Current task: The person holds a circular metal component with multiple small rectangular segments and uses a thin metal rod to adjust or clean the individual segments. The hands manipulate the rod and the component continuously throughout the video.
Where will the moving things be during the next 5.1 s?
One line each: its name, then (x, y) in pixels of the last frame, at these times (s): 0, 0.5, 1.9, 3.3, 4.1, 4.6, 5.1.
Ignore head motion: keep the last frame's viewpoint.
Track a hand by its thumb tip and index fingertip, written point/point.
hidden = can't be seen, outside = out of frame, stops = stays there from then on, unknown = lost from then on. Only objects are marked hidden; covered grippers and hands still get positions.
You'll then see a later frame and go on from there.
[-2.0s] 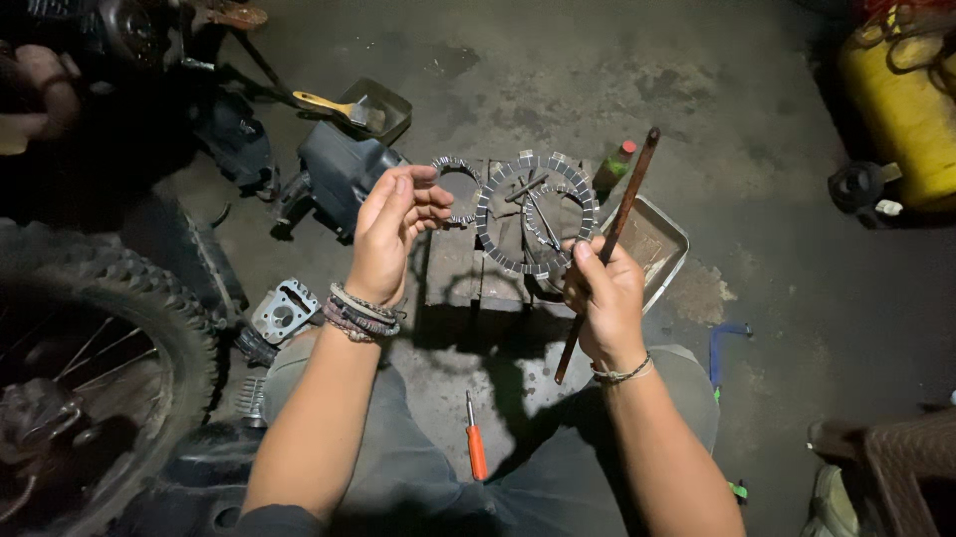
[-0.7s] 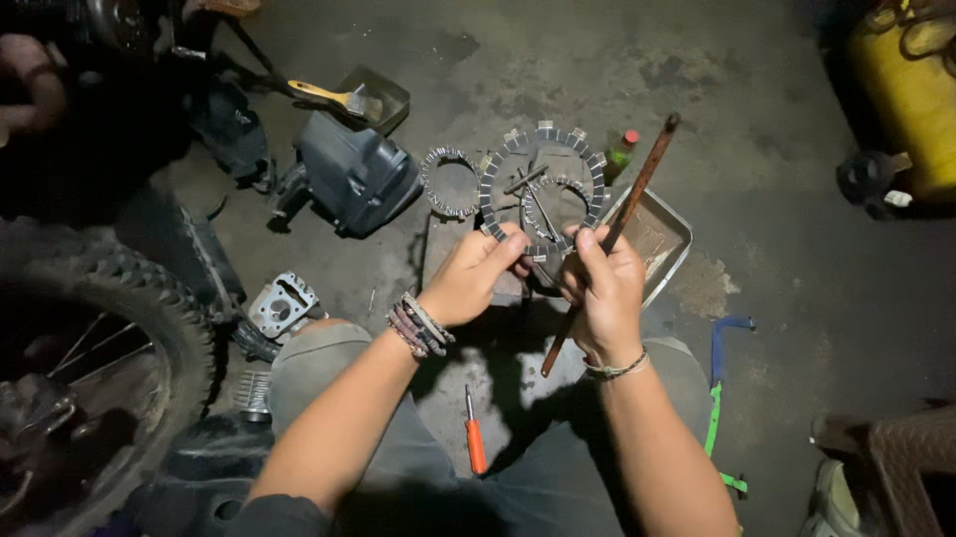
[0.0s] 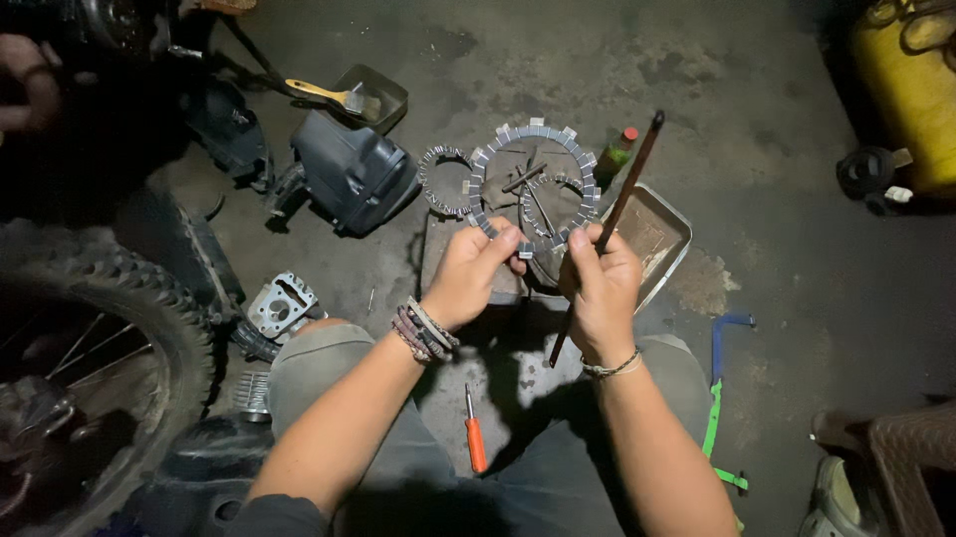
segmented clutch friction plate with outer tabs: (533, 189) (464, 157) (468, 163) (483, 165) (465, 156) (434, 137) (433, 142)
thin rusty metal blade: (606, 240) (532, 239) (528, 250) (521, 255) (521, 257) (520, 257) (513, 249)
left hand: (516, 228)/(527, 248) (458, 204)/(478, 224) (465, 204)/(481, 223) (482, 213)/(486, 251) (465, 204)/(475, 235) (432, 189)/(449, 209) (438, 189)/(452, 211)
right hand: (575, 233)/(565, 238) (536, 257)/(508, 238) (538, 260)/(500, 251) (527, 259)/(491, 256) (524, 262)/(487, 266) (519, 265)/(485, 271) (528, 273)/(519, 222)

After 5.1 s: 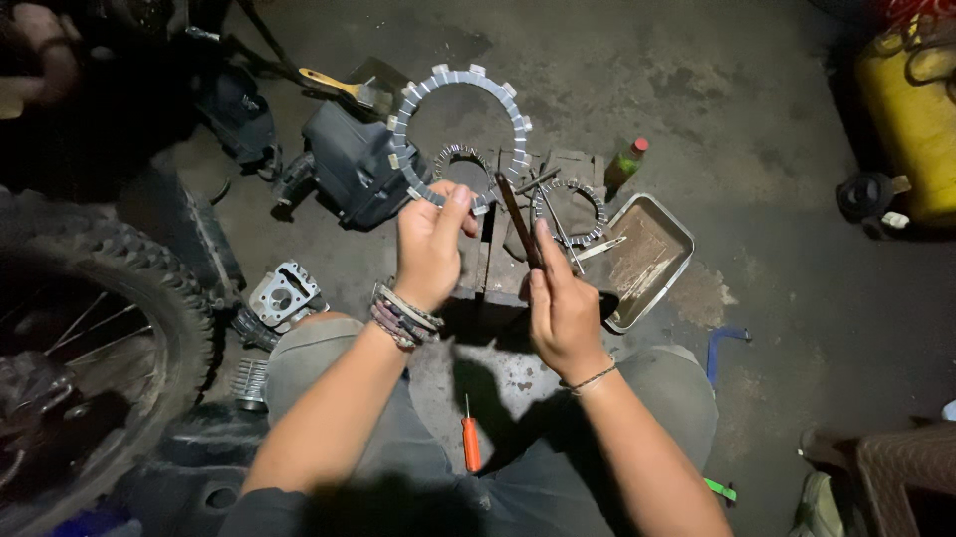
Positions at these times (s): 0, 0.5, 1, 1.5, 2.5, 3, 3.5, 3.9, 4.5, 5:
segmented clutch friction plate with outer tabs: (459, 140) (490, 157) (464, 144) (457, 139) (462, 149) (470, 151) (453, 140) (476, 150) (486, 156) (468, 144)
thin rusty metal blade: (532, 251) (528, 237) (522, 235) (520, 235) (515, 232) (516, 229) (527, 234) (519, 232) stops
left hand: (461, 186)/(472, 209) (487, 206)/(497, 234) (467, 194)/(480, 220) (459, 189)/(472, 216) (464, 192)/(474, 217) (470, 198)/(480, 223) (454, 182)/(468, 204) (471, 194)/(480, 218) (485, 203)/(493, 231) (468, 193)/(479, 220)
right hand: (544, 275)/(540, 224) (539, 274)/(530, 224) (538, 276)/(522, 229) stops

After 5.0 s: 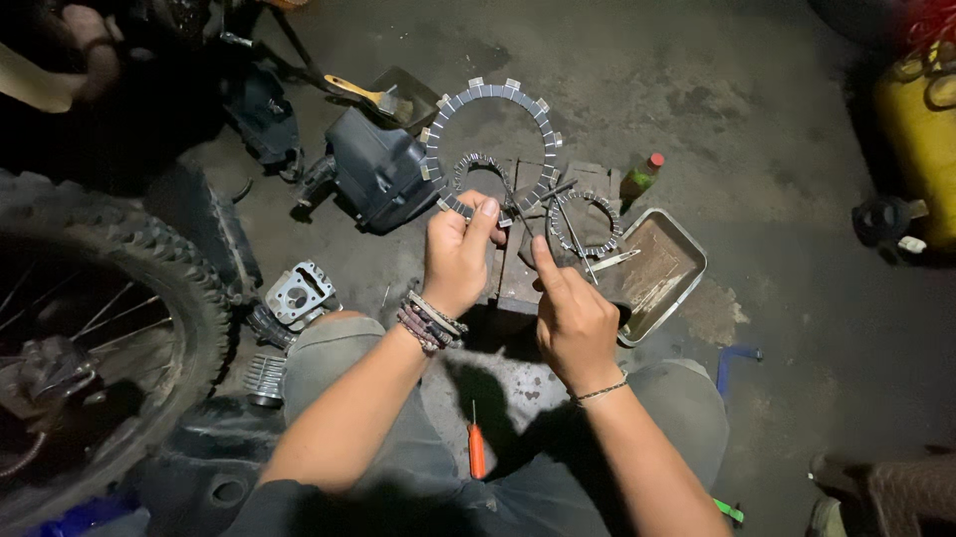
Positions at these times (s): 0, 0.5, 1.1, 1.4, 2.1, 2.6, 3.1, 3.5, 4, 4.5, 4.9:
segmented clutch friction plate with outer tabs: (491, 152) (490, 153) (477, 147) (477, 147) (493, 154) (491, 152) (458, 131) (489, 150) stops
left hand: (489, 200)/(498, 226) (487, 199)/(498, 223) (479, 193)/(490, 219) (478, 194)/(491, 220) (491, 203)/(503, 227) (490, 201)/(500, 228) (461, 185)/(477, 207) (487, 202)/(500, 227) stops

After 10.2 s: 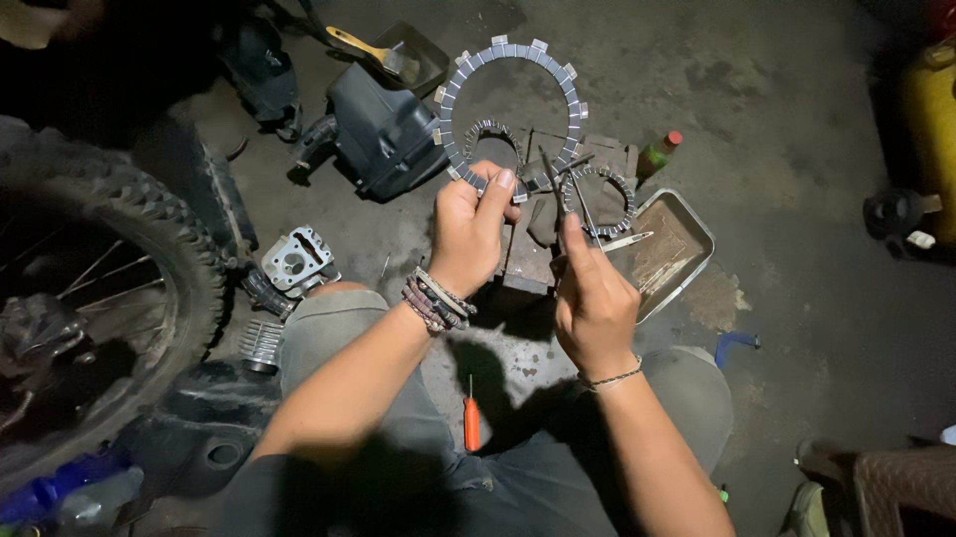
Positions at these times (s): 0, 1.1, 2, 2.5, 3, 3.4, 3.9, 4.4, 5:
segmented clutch friction plate with outer tabs: (509, 119) (515, 124) (490, 106) (498, 113) (528, 142) (473, 98) (475, 94) (504, 112) (502, 114)
thin rusty metal blade: (569, 219) (555, 221) (551, 223) (565, 220) (558, 213) (546, 227) (557, 224) stops
left hand: (503, 172)/(515, 200) (508, 178)/(519, 208) (490, 161)/(502, 185) (495, 164)/(506, 186) (523, 187)/(527, 214) (476, 151)/(488, 174) (473, 151)/(488, 176) (503, 170)/(511, 198) (500, 172)/(513, 199)
right hand: (580, 266)/(568, 220) (569, 267)/(556, 220) (570, 269)/(552, 226) (573, 263)/(564, 219) (571, 262)/(562, 217) (567, 273)/(547, 229) (563, 267)/(556, 223) stops

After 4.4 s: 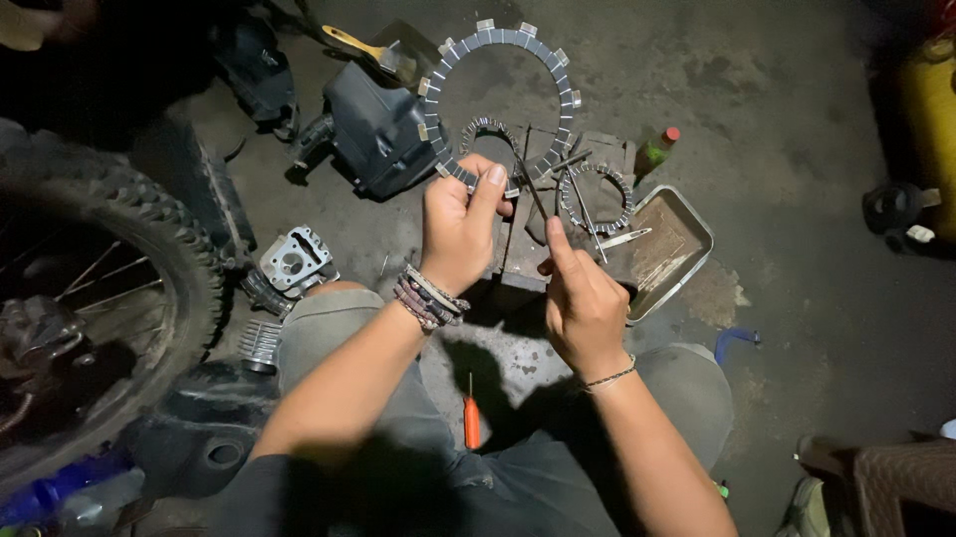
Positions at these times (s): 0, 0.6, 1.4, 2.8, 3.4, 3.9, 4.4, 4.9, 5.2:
segmented clutch friction plate with outer tabs: (499, 109) (497, 112) (502, 116) (477, 105) (509, 124) (503, 119) (475, 99) (464, 81) (497, 101)
left hand: (499, 168)/(507, 196) (496, 170)/(510, 197) (499, 172)/(510, 199) (476, 153)/(490, 176) (506, 177)/(517, 201) (501, 172)/(512, 200) (478, 155)/(491, 178) (466, 144)/(483, 171) (498, 172)/(508, 198)

